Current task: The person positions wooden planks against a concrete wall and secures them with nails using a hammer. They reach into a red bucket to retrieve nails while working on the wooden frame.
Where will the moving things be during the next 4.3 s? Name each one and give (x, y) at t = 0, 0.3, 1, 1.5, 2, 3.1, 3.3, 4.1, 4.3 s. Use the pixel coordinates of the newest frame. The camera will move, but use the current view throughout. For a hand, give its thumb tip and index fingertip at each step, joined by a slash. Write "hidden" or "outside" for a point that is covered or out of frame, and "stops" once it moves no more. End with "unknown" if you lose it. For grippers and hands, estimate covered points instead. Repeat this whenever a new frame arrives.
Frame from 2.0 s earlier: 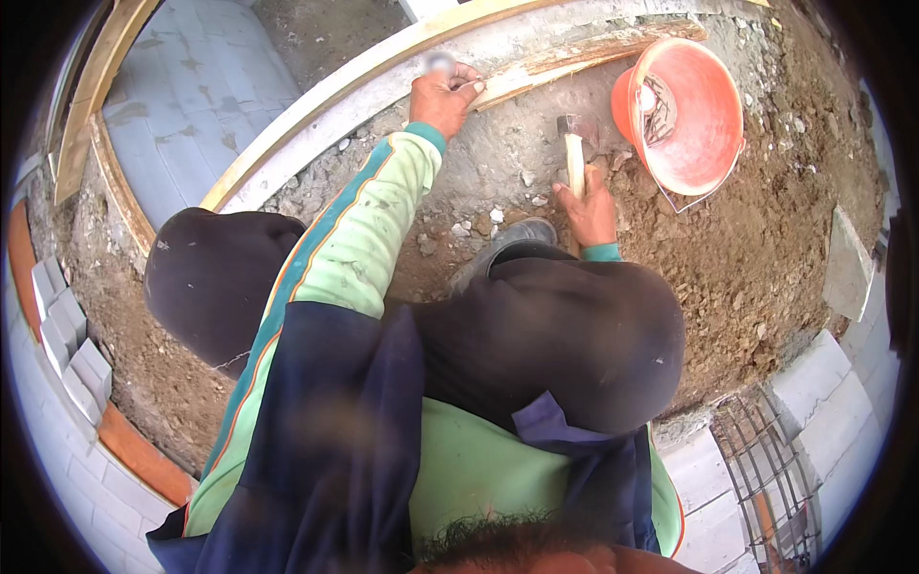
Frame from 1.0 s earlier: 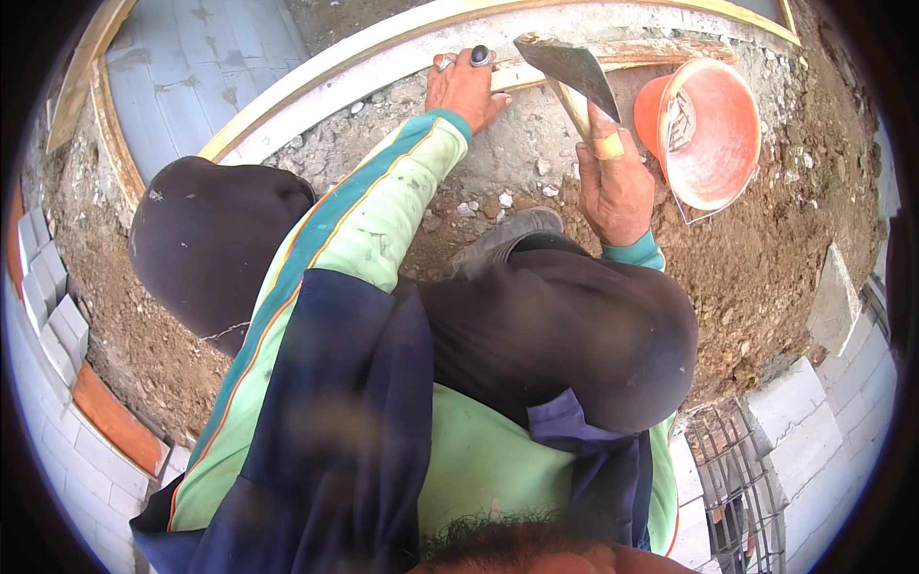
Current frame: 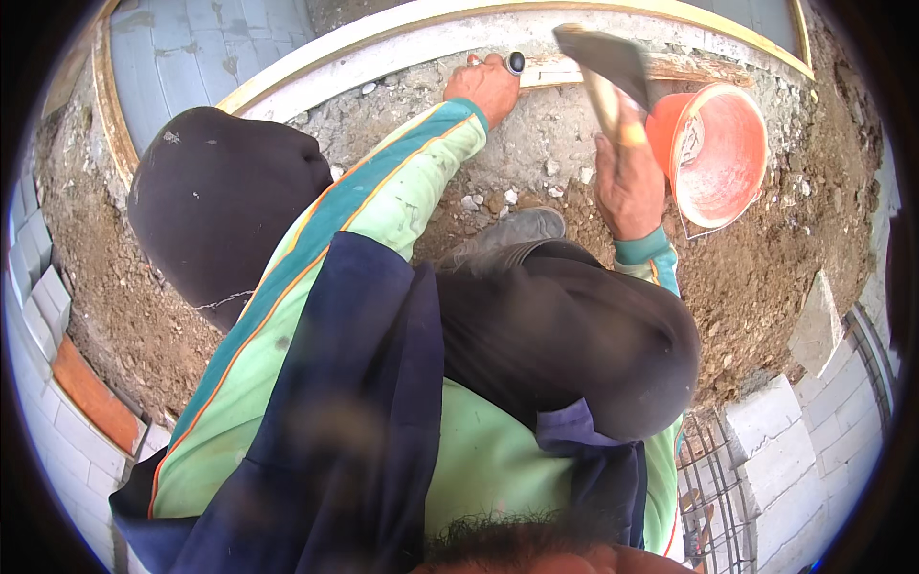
hatchet with wooden handle: (607, 86) (622, 55) (579, 98) (574, 87) (578, 140) (586, 104) (579, 89) (624, 91) (614, 71)
short wooden strip: (534, 72) (530, 69) (528, 74) (496, 68) (593, 91) (570, 54) (504, 49) (547, 59) (547, 59)
left hand: (517, 92)/(493, 75) (512, 98)/(496, 71) (520, 75)/(502, 62) (521, 54)/(507, 49) (580, 99)/(570, 84) (561, 56)/(548, 43) (537, 21)/(524, 16) (557, 98)/(559, 96) (555, 102)/(557, 100)
right hand: (601, 137)/(619, 94) (626, 125)/(648, 76) (572, 150)/(583, 132) (565, 137)/(578, 118) (562, 176)/(575, 166) (581, 141)/(591, 134) (578, 128)/(585, 121) (571, 123)/(588, 119) (563, 111)/(584, 99)

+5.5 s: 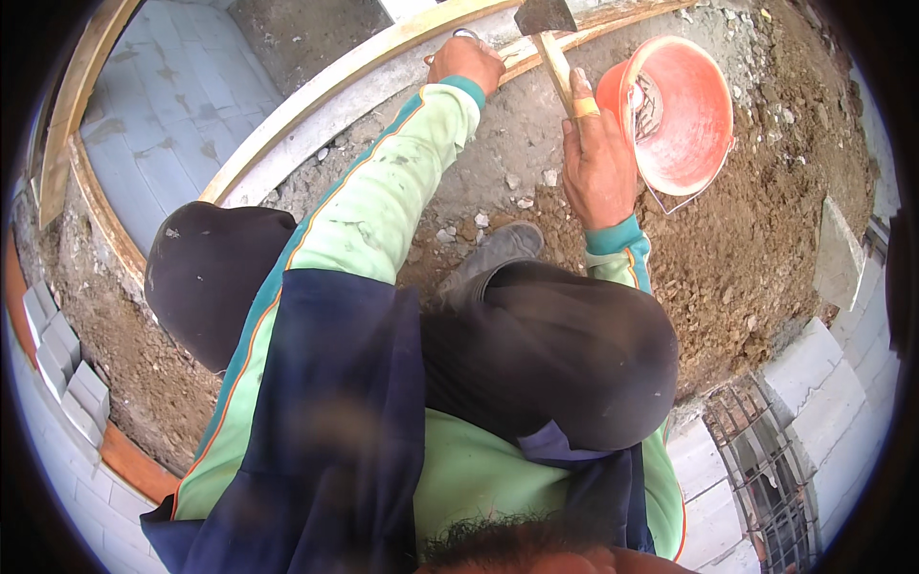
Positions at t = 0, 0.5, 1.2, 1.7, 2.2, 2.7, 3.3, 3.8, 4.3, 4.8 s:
hatchet with wooden handle: (551, 43) (553, 39) (556, 52) (565, 56) (566, 53) (544, 59) (565, 55) (566, 61) (543, 65) (552, 61)
short wooden strip: (508, 57) (512, 55) (515, 52) (517, 55) (519, 53) (524, 57) (531, 51) (525, 55) stops
left hand: (496, 64)/(486, 63) (501, 62)/(491, 65) (499, 63)/(491, 60) (502, 59)/(494, 56) (504, 59)/(493, 59) (511, 62)/(508, 60) (509, 60)/(499, 60) (508, 61)/(495, 65) (513, 57)/(500, 63) (514, 62)/(504, 58)

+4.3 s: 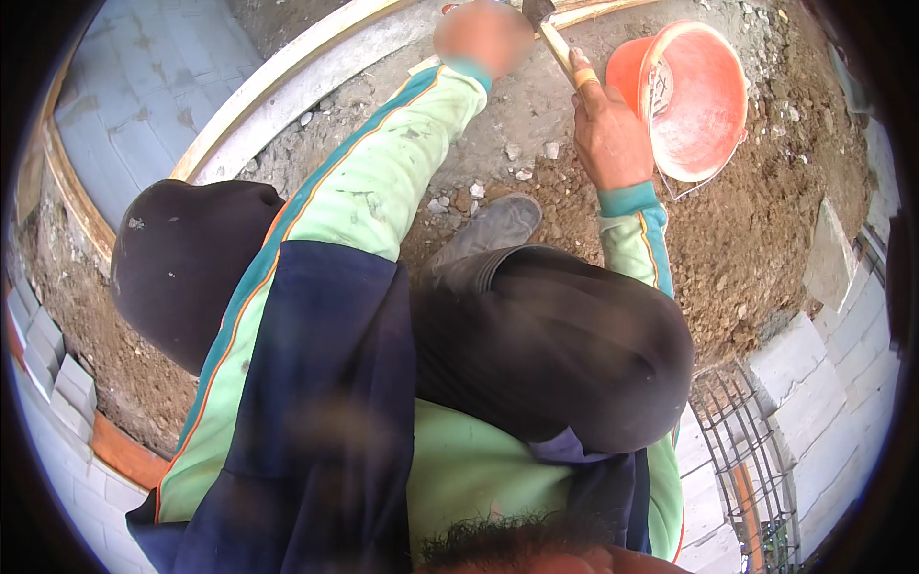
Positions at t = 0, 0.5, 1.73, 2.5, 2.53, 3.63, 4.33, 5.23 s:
hatchet with wooden handle: (550, 32) (562, 28) (545, 34) (600, 63) (598, 62) (549, 45) (620, 50) (640, 44)
short wooden strip: (528, 20) (526, 20) (513, 26) (513, 26) (514, 25) (508, 34) (490, 39) (493, 38)
left hand: (515, 21)/(500, 26) (516, 26)/(505, 21) (513, 19)/(491, 17) (496, 21)/(486, 15) (496, 21)/(487, 15) (497, 36)/(494, 28) (487, 68)/(459, 40) (489, 65)/(459, 46)
right hand: (583, 103)/(578, 57) (588, 92)/(595, 46) (573, 107)/(578, 62) (585, 140)/(611, 105) (583, 140)/(611, 105) (564, 127)/(578, 82) (596, 113)/(632, 72) (617, 92)/(649, 46)

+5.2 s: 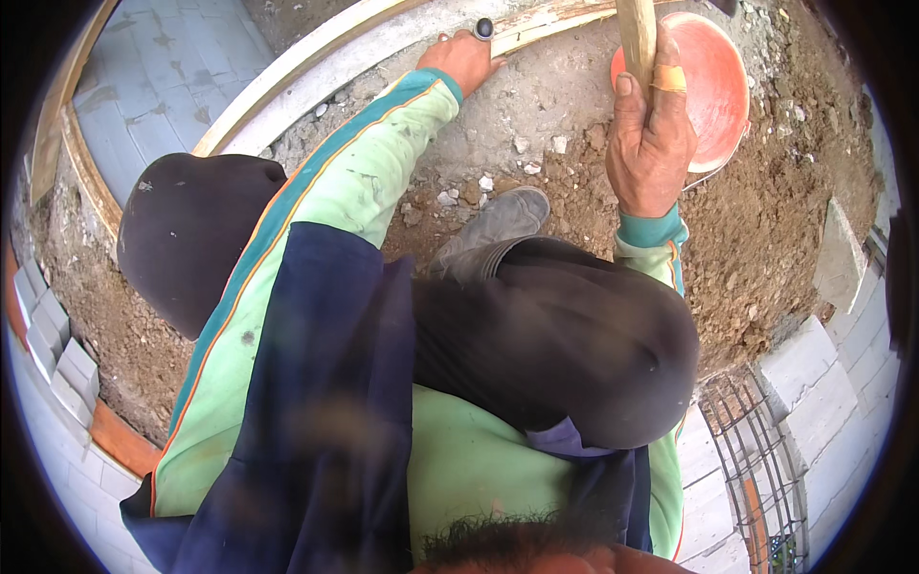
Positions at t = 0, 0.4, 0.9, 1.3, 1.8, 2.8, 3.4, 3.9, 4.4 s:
hatchet with wooden handle: (638, 29) (542, 44) (573, 11) (558, 30) (507, 68) (548, 54) (648, 42) (672, 102) (538, 51)
right hand: (618, 75)/(645, 29) (595, 78)/(593, 57) (606, 62)/(600, 21) (606, 95)/(599, 52) (563, 134)/(541, 92) (573, 119)/(576, 73) (606, 104)/(639, 61) (591, 118)/(627, 82) (561, 126)/(573, 87)

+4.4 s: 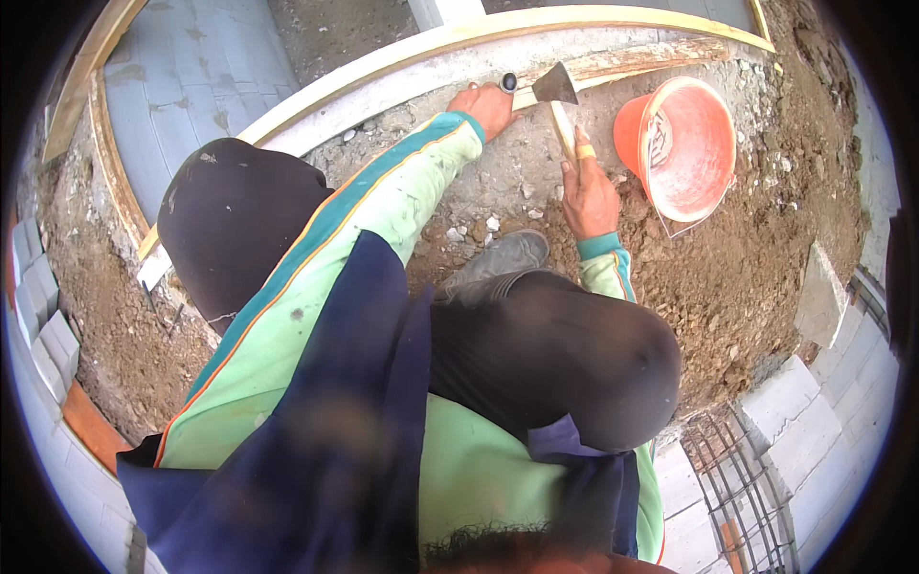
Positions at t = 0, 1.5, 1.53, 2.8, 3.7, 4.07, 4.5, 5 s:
hatchet with wooden handle: (559, 106) (581, 170) (581, 170) (581, 170) (581, 170) (581, 170) (587, 160) (587, 181)
long bark-edged wooden plank: (625, 62) outside outside outside outside outside outside outside
short wooden strip: (524, 96) outside outside (478, 58) (427, 17) (441, 15) (454, 14) (455, 15)
right hand: (571, 176)/(584, 142) (522, 6)/outside (527, 1)/outside (611, 158)/(637, 145) (535, 176)/(549, 165) (538, 180)/(552, 169) (577, 204)/(603, 189) (576, 234)/(593, 217)

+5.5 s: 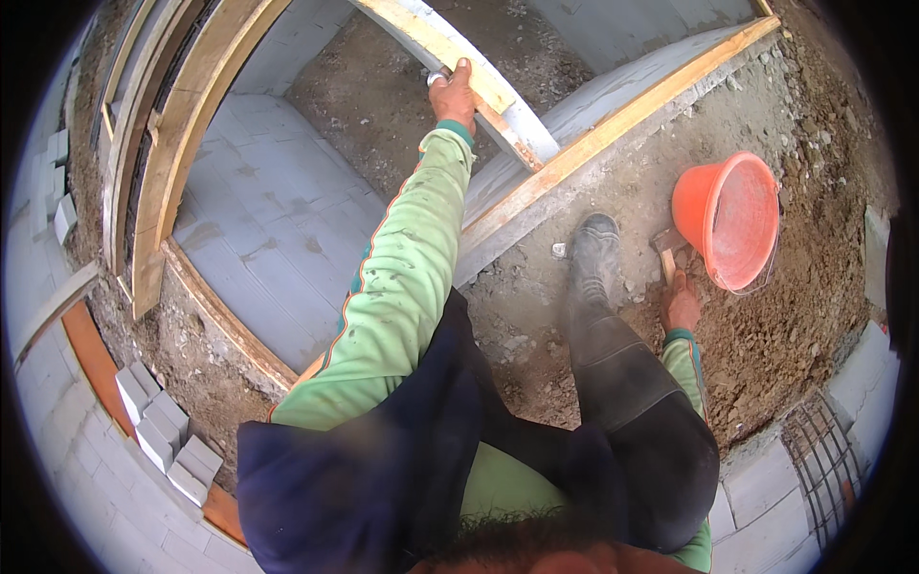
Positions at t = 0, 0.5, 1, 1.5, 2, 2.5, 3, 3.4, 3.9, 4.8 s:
hatchet with wooden handle: (668, 255) (666, 252) (667, 254) (663, 253) (651, 255) (647, 176) (681, 179) (763, 188) (802, 162) (743, 203)
long bark-edged wooden plank: (435, 39) (420, 46) (411, 40) (408, 35) (419, 33) (366, 44) (234, 125) (190, 143) (293, 72) (318, 16)
short wooden strip: (507, 136) (492, 142) (485, 136) (485, 135) (490, 141) (555, 169) (562, 168) (511, 146) (497, 152) (542, 143)
left hand: (467, 58)/(451, 67) (451, 63)/(438, 69) (446, 62)/(442, 66) (448, 61)/(443, 64) (456, 65)/(441, 49) (500, 86)/(481, 62) (260, 140)/(337, 72) (311, 168)/(390, 55) (411, 93)/(387, 46) (433, 67)/(434, 32)
right hand: (670, 291)/(678, 273) (669, 287)/(678, 272) (665, 283)/(675, 270) (659, 284)/(671, 271) (643, 271)/(655, 267) (593, 209)/(611, 185) (640, 198)/(661, 181) (720, 210)/(761, 174) (686, 182)/(733, 105) (682, 196)/(706, 137)

